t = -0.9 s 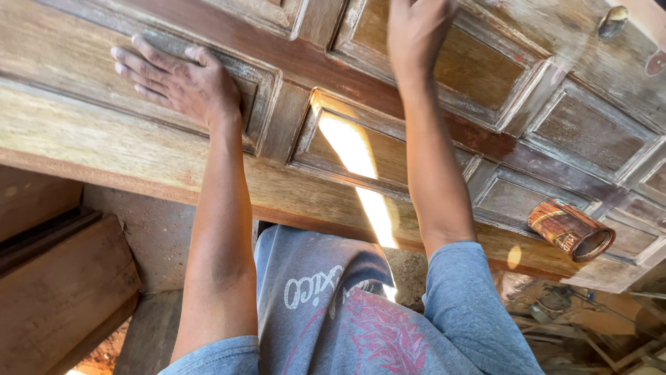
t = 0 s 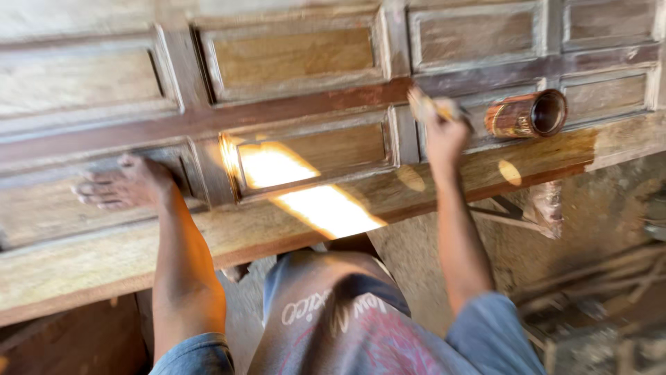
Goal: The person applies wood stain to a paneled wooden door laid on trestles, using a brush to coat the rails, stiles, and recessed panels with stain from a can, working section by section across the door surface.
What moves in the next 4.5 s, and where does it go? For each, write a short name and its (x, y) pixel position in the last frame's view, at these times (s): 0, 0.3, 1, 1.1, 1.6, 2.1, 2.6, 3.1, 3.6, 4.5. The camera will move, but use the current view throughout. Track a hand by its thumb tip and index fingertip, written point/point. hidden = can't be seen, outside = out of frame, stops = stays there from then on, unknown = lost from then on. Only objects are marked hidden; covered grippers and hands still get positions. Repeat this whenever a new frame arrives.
wooden-handled paintbrush: (435, 108) (452, 234) (427, 317) (436, 306) (434, 270) (412, 232) (341, 194) (234, 166) (192, 35) (389, 260)
left hand: (119, 162)/(77, 176) (111, 136)/(61, 151) (221, 308)/(184, 304) (236, 323)/(217, 317) (261, 309)/(242, 303) (268, 286)/(247, 272) (220, 247)/(213, 247) (224, 243)/(217, 251) (218, 242)/(212, 251) (201, 233)/(184, 229)
right hand: (429, 105)/(433, 106) (453, 234)/(458, 229) (420, 299)/(426, 303) (431, 294)/(437, 297) (439, 265)/(439, 257) (424, 231)/(419, 222) (348, 200)/(348, 192) (240, 167)/(235, 160) (203, 47)/(198, 36) (394, 269)/(396, 258)

